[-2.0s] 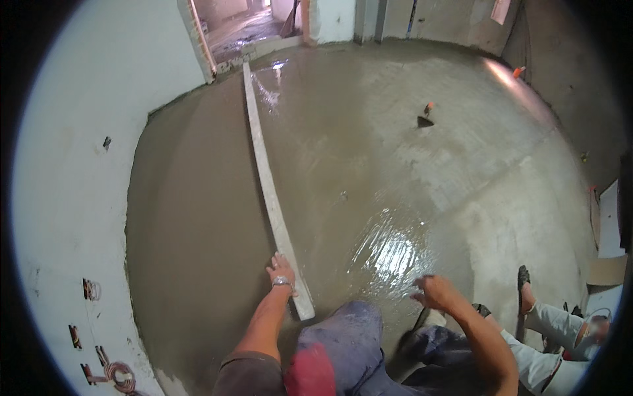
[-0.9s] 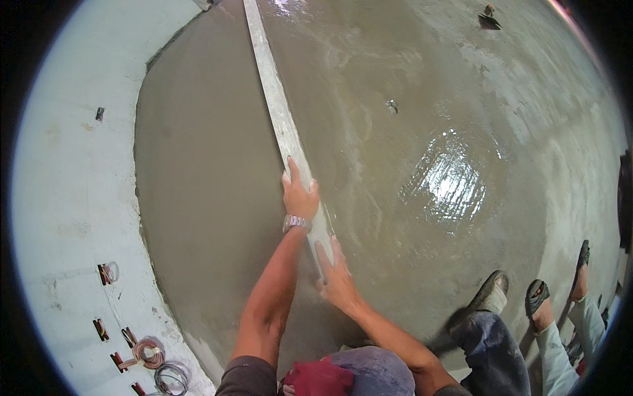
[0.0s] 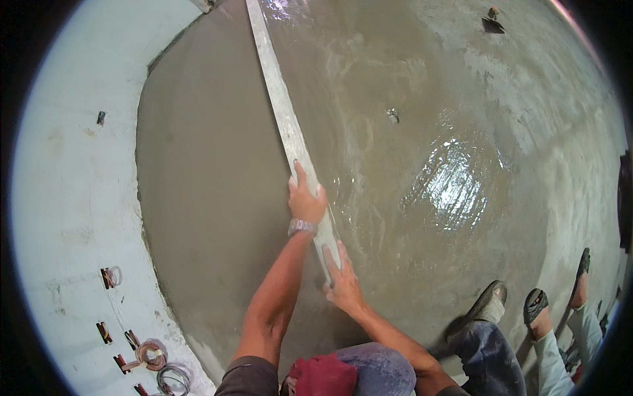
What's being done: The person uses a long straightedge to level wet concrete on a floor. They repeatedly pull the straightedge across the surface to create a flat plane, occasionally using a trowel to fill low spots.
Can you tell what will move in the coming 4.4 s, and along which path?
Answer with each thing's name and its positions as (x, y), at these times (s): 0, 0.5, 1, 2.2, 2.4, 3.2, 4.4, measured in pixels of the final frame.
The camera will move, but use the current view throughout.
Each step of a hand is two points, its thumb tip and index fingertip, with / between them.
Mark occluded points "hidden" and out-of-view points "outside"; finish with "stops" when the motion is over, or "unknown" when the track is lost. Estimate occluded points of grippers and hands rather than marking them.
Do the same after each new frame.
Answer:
long aluminum straightedge: (287, 122) (291, 129) (296, 119) (306, 114) (306, 110) (317, 111) (332, 112)
left hand: (320, 190)/(294, 161) (325, 198)/(299, 170) (326, 181)/(301, 153) (342, 185)/(315, 156) (341, 179)/(313, 150) (351, 179)/(324, 149) (364, 180)/(339, 149)

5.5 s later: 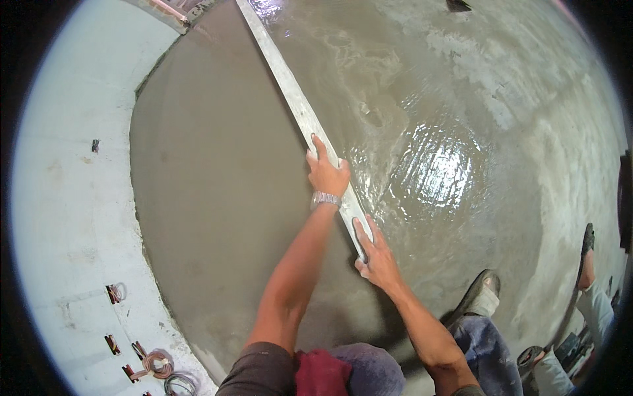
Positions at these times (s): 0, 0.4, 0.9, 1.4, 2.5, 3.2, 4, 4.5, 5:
long aluminum straightedge: (299, 104) (302, 98) (306, 97) (310, 95) (319, 93) (323, 89) (336, 84) (340, 78) (348, 80)
left hand: (343, 165)/(312, 136) (348, 163)/(317, 135) (352, 160)/(321, 131) (354, 157)/(322, 129) (362, 155)/(330, 125) (366, 148)/(336, 118) (375, 144)/(345, 113) (379, 144)/(349, 113) (384, 141)/(355, 110)
right hand: (361, 263)/(358, 222) (365, 261)/(362, 219) (369, 258)/(368, 217) (371, 258)/(369, 215) (379, 255)/(378, 214) unknown

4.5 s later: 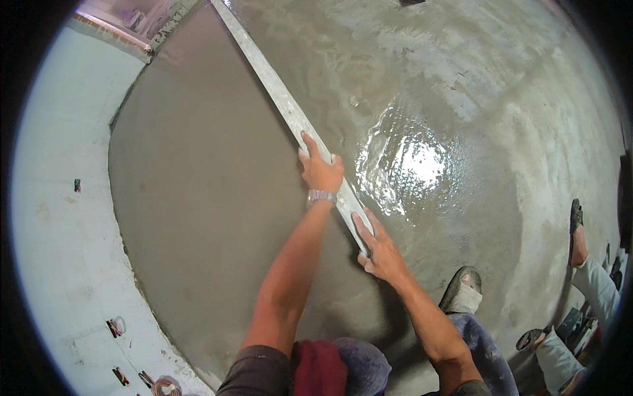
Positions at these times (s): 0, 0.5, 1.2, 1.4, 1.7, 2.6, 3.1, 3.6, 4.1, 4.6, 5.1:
long aluminum straightedge: (285, 102) (291, 103) (301, 95) (299, 92) (305, 87) (312, 85) (313, 89) (323, 78) (323, 75) (306, 67) (292, 58)
left hand: (335, 161)/(300, 135) (339, 157)/(305, 131) (348, 151)/(315, 123) (348, 146)/(315, 119) (352, 142)/(318, 116) (358, 139)/(325, 112) (363, 137)/(330, 110) (370, 133)/(337, 106) (371, 127)/(336, 101) (362, 145)/(333, 117) (366, 153)/(337, 128)
right hand: (364, 258)/(356, 217) (368, 256)/(362, 214) (374, 251)/(369, 209) (375, 246)/(370, 204) (379, 241)/(374, 199) (384, 239)/(380, 195) unknown

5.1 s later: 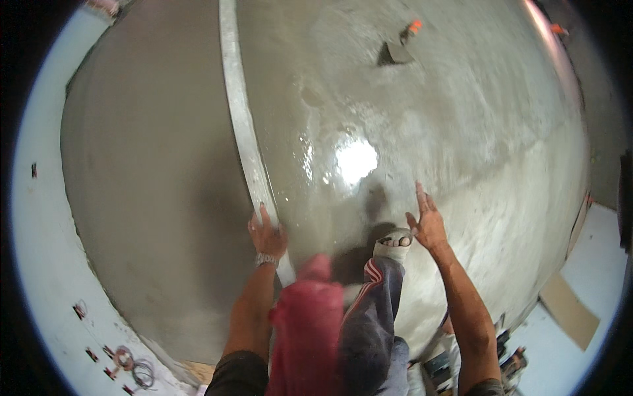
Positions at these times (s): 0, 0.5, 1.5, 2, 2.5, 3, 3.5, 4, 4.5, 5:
long aluminum straightedge: (238, 109) (249, 87) (238, 129) (234, 110) stops
orange-handled trowel: (403, 44) (403, 44) (395, 47) (330, 127) (354, 250) (341, 138) (328, 171) (331, 113) (326, 46) (360, 65)
left hand: (279, 229)/(260, 205) (286, 234)/(267, 213) (355, 250)/(350, 262) (568, 213)/(553, 214) (556, 235)/(536, 246) (521, 229)/(496, 242) (496, 218)/(468, 230) (490, 217)/(463, 227) (487, 216)/(458, 226) (480, 215)/(451, 223)
right hand: (407, 216)/(419, 181) (401, 111)/(386, 78) (420, 31)/(412, 28) (352, 134)/(345, 132) (370, 240)/(372, 232) (364, 137)/(365, 136) (350, 162)/(352, 159) (348, 100)/(351, 100) (344, 45)/(346, 50) (381, 55)/(378, 57)

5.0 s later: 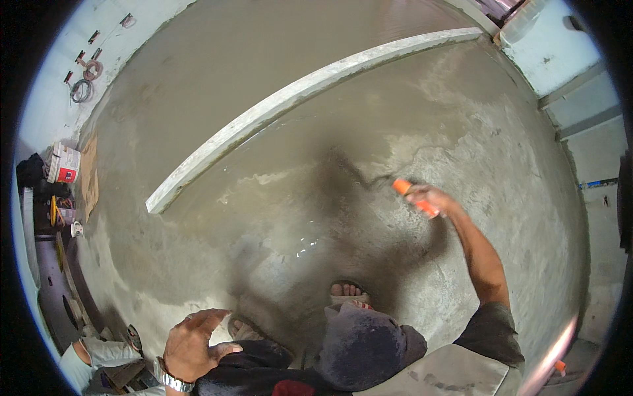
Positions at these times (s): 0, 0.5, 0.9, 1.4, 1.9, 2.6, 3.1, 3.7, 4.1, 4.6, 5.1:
long aluminum straightedge: (289, 97) (289, 97) (289, 97) (289, 97) (289, 97) (289, 97) (268, 123) (287, 115) (282, 118) (286, 122) (283, 134)
orange-handled trowel: (386, 181) (374, 226) (451, 150) (466, 149) (474, 143) (480, 214) (405, 184) stops
left hand: (245, 349)/(224, 314) (243, 341)/(226, 304) (244, 336)/(229, 308) (211, 337)/(216, 337) (227, 338)/(235, 338) (206, 270)/(203, 261) (183, 192)/(167, 179) (181, 207)/(165, 195) (179, 209)/(165, 195) (181, 210)/(167, 195) (185, 209)/(173, 195)
right hand: (408, 196)/(407, 198) (400, 237)/(399, 232) (461, 175)/(457, 175) (474, 172)/(469, 174) (483, 167)/(482, 169) (480, 227)/(494, 222) (337, 138)/(334, 110) (260, 138)/(256, 113) (259, 137)/(254, 114) (262, 137)/(259, 113) (267, 139)/(266, 115)

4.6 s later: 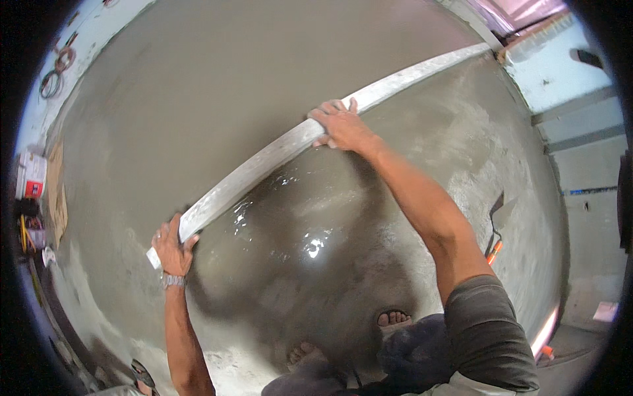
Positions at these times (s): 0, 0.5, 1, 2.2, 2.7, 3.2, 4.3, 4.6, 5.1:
long aluminum straightedge: (318, 125) (316, 137) (312, 145) (316, 153) (318, 142) (319, 142) (327, 147) (331, 149) (324, 152)
left hand: (198, 238)/(174, 217) (205, 237)/(183, 216) (206, 245)/(185, 224) (210, 261)/(188, 242) (207, 266)/(183, 246) (206, 266)/(181, 246) (213, 269)/(189, 247) stops
right hand: (315, 145)/(311, 115) (319, 148)/(317, 118) (321, 151)/(315, 122) (326, 162)/(318, 132) (319, 166)/(309, 137) (320, 165)/(308, 136) (330, 165)/(318, 137) (336, 165)/(323, 136) (332, 168)/(319, 140)

